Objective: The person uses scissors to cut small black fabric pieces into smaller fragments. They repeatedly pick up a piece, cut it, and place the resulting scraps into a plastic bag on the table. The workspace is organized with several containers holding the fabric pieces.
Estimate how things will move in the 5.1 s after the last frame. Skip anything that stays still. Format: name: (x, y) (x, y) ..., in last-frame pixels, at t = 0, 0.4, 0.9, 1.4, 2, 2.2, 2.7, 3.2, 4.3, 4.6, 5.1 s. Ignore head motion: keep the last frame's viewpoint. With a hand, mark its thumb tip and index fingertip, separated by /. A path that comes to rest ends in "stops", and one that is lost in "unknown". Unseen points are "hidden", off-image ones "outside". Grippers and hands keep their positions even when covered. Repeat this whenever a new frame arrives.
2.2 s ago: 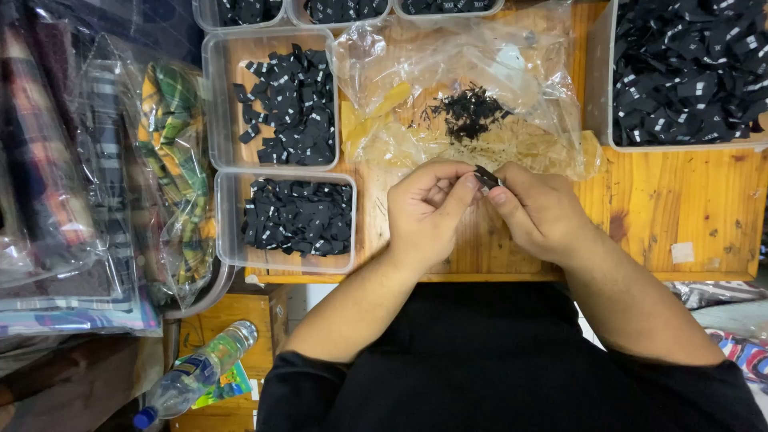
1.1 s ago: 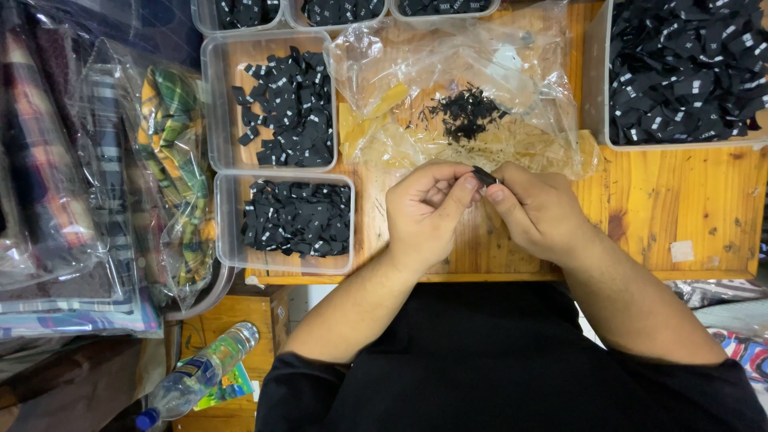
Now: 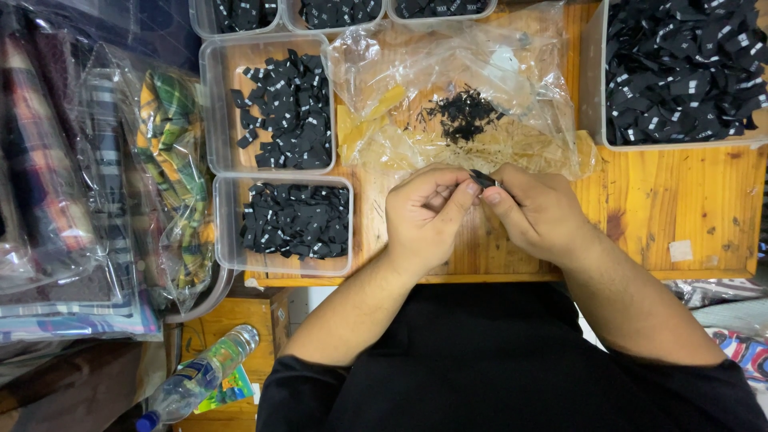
black thread snips: (490, 182) (494, 176) (489, 179) (489, 181) (491, 181) (490, 181) (499, 172) (526, 168) (542, 135) (364, 128) (326, 142)
small black fabric label: (474, 176) (476, 176) (473, 176) (472, 175) (473, 178) (473, 177) (475, 175) (475, 173) (489, 154) (348, 150) hidden
left hand: (471, 181)/(472, 177) (470, 178)/(472, 171) (467, 179)/(470, 171) (469, 179)/(471, 172) (472, 179)/(475, 174) (472, 180)/(475, 176) (471, 180)/(474, 171) (454, 182)/(476, 164) (498, 203)/(481, 230) (504, 259)/(470, 259) (518, 263)/(491, 260)
right hand: (494, 188)/(494, 198) (504, 175)/(494, 196) (493, 187)/(492, 195) (494, 184)/(491, 198) (494, 187)/(496, 198) (496, 185)/(499, 198) (505, 175)/(501, 190) (500, 175)/(500, 167) (510, 148)/(512, 151) (353, 141)/(360, 136) (312, 155)/(309, 151)

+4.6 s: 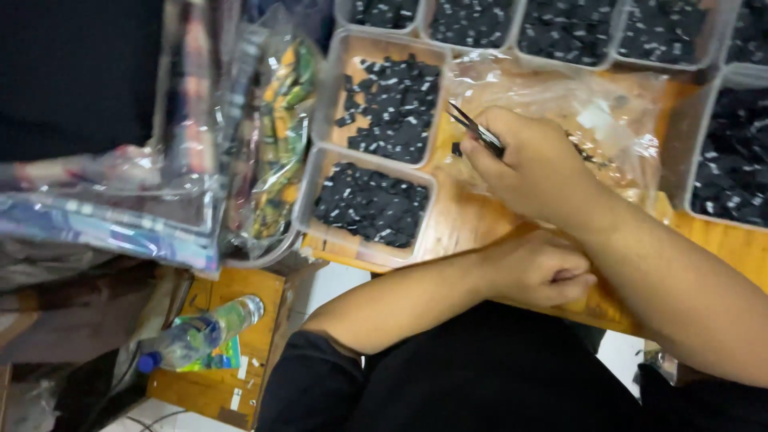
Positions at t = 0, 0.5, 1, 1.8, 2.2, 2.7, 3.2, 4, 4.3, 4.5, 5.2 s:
black thread snips: (480, 132) (438, 136) (694, 198) (697, 175) (709, 177) (766, 172) outside (661, 213) (652, 213) (646, 216) (619, 224)
small black fabric label: hidden hidden hidden hidden hidden hidden (700, 185) (603, 193) (597, 197) (591, 197) (569, 214)
left hand: (597, 283)/(553, 277) (589, 294)/(556, 287) (599, 290)/(585, 288) (625, 231)/(631, 237) (615, 227)/(626, 229) (613, 226)/(622, 228) (599, 213)/(614, 193) (598, 196)/(600, 184) (601, 200)/(605, 186) (587, 199)/(593, 189) (568, 214)/(569, 204)
right hand: (466, 142)/(472, 139) (422, 144)/(417, 140) (660, 181)/(637, 178) (693, 184)/(704, 188) (701, 185)/(707, 162) (726, 174)/(727, 171) (717, 185)/(703, 182) (609, 196)/(611, 189) (608, 195)/(607, 189) (602, 198)/(602, 192) (580, 214)/(577, 206)

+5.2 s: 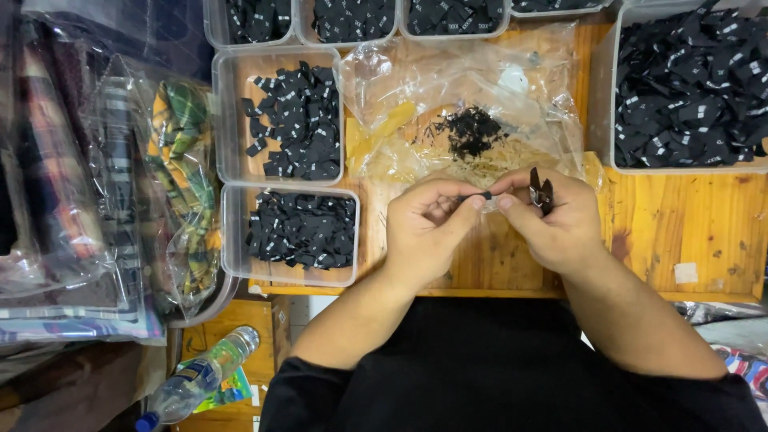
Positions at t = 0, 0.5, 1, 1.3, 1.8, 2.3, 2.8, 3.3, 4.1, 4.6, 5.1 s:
black thread snips: (541, 194) (539, 194) (541, 191) (530, 181) (482, 198) (482, 199) (483, 199) (482, 197) (481, 193) (479, 185) (524, 193)
small black fabric label: (486, 196) (491, 196) (487, 193) (475, 187) (463, 189) (466, 191) (468, 192) (468, 189) (470, 185) (471, 181) (480, 183)
left hand: (481, 198)/(479, 188) (491, 200)/(491, 186) (482, 196)/(484, 185) (471, 188)/(471, 178) (462, 189)/(461, 180) (467, 193)/(465, 182) (468, 193)/(465, 183) (469, 192)/(466, 182) (468, 189)/(468, 179) (471, 185)/(467, 175) (481, 188)/(480, 170)
right hand: (502, 191)/(495, 184) (498, 195)/(498, 190) (500, 185)/(498, 182) (511, 186)/(495, 190) (488, 208)/(480, 219) (488, 206)/(483, 221) (490, 207)/(486, 221) (489, 204)/(485, 220) (488, 201)/(486, 217) (489, 191)/(486, 215) (497, 188)/(495, 167)

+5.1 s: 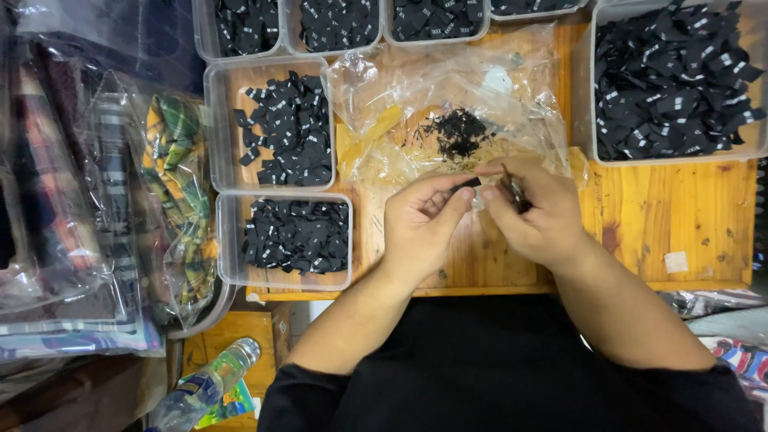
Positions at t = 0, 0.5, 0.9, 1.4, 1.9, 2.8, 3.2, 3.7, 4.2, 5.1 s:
black thread snips: (514, 190) (517, 186) (526, 181) (524, 178) (525, 178) (472, 190) stops
left hand: (470, 187)/(469, 169) (465, 188)/(464, 175) (467, 194)/(467, 184) (476, 194)/(475, 181) (476, 190)/(473, 178) (452, 187)/(453, 175) (462, 192)/(459, 179) (460, 194)/(460, 185) stops
right hand: (487, 186)/(484, 166) (485, 188)/(487, 180) (492, 189)/(490, 179) (489, 187)/(490, 179) (486, 184)/(487, 174) (479, 198)/(472, 211) (481, 197)/(477, 209) (482, 200)/(480, 216) stops

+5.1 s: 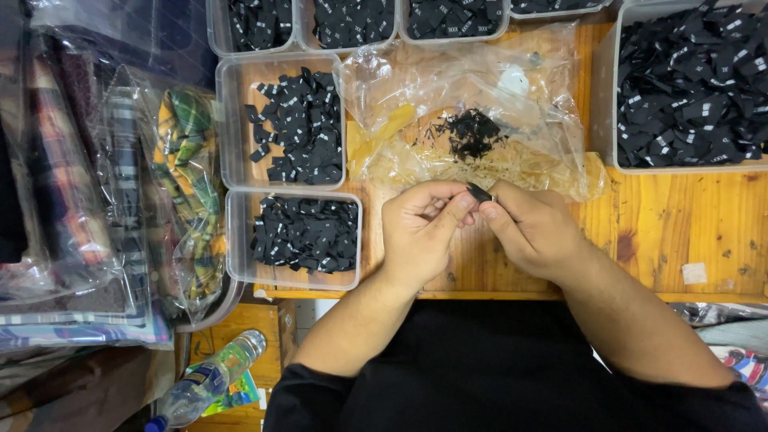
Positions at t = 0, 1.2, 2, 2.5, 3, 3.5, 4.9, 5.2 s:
black thread snips: (484, 196) (492, 186) (483, 195) (484, 196) (492, 189) (536, 182) outside outside
left hand: (469, 197)/(471, 190) (463, 188)/(466, 178) (460, 189)/(461, 182) (460, 190)/(460, 184) (461, 190)/(463, 184) (437, 189)/(467, 171) (470, 237)/(483, 239) (478, 238)/(486, 246)
right hand: (488, 202)/(491, 220) (499, 194)/(496, 214) (492, 201)/(490, 219) (491, 201)/(492, 219) (499, 196)/(495, 210) (510, 180)/(503, 170) outside outside

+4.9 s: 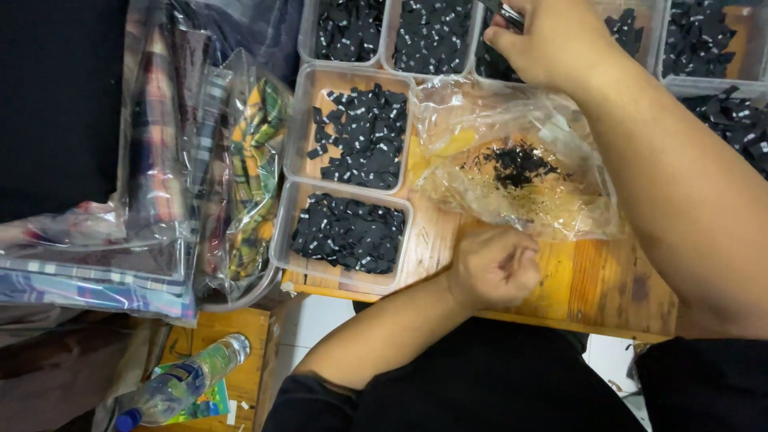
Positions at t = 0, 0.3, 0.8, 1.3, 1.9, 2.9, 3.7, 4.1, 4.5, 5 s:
black thread snips: (506, 13) (487, 19) (590, 95) (694, 172) (712, 173) (561, 257) (588, 225) (583, 228) (551, 226) (531, 226)
small black fabric label: hidden hidden hidden hidden hidden (531, 205) (537, 224) (536, 217) (526, 210) (523, 212)
left hand: (525, 251)/(533, 255) (527, 255)/(532, 264) (533, 252)/(534, 261) (546, 256)/(551, 264) (547, 254)/(552, 261) (525, 220)/(526, 201) (530, 225)/(547, 213) (532, 223)/(536, 209) (523, 217)/(522, 205) (521, 216)/(520, 206)
right hand: (490, 31)/(494, 17) (477, 33)/(475, 22) (672, 53)/(672, 47) (674, 190)/(679, 158) (688, 177)/(690, 175) (536, 244)/(538, 217) (554, 220)/(553, 220) (554, 217)/(548, 217) (565, 231)/(541, 237) (541, 238)/(534, 243)

